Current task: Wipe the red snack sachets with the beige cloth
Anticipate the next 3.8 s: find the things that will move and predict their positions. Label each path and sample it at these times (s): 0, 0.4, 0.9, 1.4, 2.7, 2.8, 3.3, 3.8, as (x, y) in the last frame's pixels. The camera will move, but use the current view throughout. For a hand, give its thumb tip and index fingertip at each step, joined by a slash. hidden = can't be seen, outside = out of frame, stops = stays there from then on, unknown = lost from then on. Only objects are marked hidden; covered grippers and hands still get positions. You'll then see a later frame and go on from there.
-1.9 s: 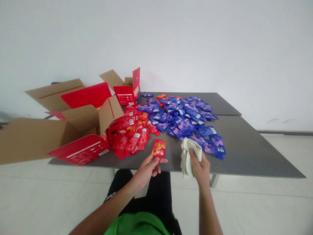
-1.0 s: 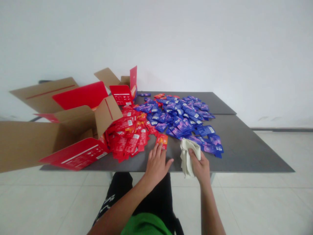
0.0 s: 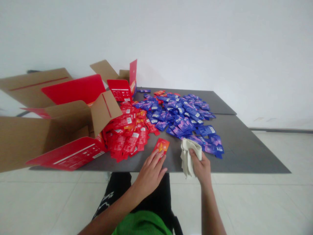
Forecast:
red snack sachet: (161, 148) (157, 154) (157, 153) (159, 150) (157, 154) (161, 147) (160, 150) (159, 150)
beige cloth: (190, 155) (162, 152) (163, 148) (159, 155) (161, 152) (155, 159) (160, 153) (160, 152)
left hand: (166, 168)/(167, 155) (153, 176)/(159, 167) (152, 173)/(159, 167) stops
right hand: (191, 151)/(190, 148) (168, 153)/(161, 145) (166, 147)/(159, 139) (164, 153)/(156, 145) (164, 151)/(157, 143) (160, 159)/(152, 152) (163, 153)/(156, 146) (163, 152)/(156, 145)

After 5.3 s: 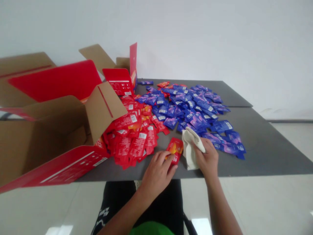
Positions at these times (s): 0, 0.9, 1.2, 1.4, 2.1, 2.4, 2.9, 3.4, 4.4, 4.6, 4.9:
red snack sachet: (174, 150) (174, 150) (175, 151) (174, 151) (175, 152) (171, 153) (170, 150) (174, 151) (175, 149) (175, 144) (172, 145)
beige cloth: (192, 147) (194, 147) (193, 147) (190, 148) (195, 148) (206, 143) (203, 142) (203, 144) (190, 138) (181, 132) (176, 136)
left hand: (175, 166)/(176, 157) (175, 167)/(177, 157) (178, 168)/(177, 154) (177, 168)/(176, 154) (181, 170)/(178, 155) (176, 171)/(176, 165) (171, 169)/(166, 175) (169, 167)/(163, 175) (180, 177)/(180, 165) (184, 171)/(183, 164) (186, 164)/(181, 160)
right hand: (196, 144)/(193, 139) (195, 142)/(196, 139) (194, 143)/(194, 139) (193, 144)/(191, 141) (197, 143)/(196, 140) (210, 139)/(209, 137) (206, 139)/(208, 136) (207, 140)/(207, 135) (193, 137)/(187, 129) (183, 129)/(176, 125) (180, 136)/(173, 130)

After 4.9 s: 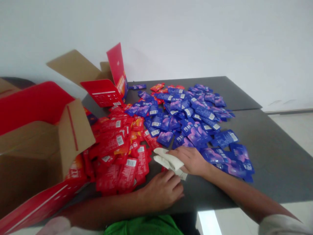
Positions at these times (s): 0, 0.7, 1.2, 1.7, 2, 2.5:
red snack sachet: (167, 167) (167, 176) (167, 176) (167, 176) (168, 170) (168, 170)
beige cloth: (170, 163) (177, 162) (171, 161) (170, 161) (169, 189) (168, 189)
left hand: (183, 194)/(178, 188) (167, 215)/(169, 195) (164, 219)/(168, 200) (164, 220)/(168, 200) (164, 221)/(166, 203) (162, 221)/(166, 203)
right hand: (175, 163)/(167, 153) (181, 165)/(175, 155) (175, 160)/(166, 154) (174, 161)/(165, 155) (171, 187)/(162, 181) (172, 186)/(162, 180)

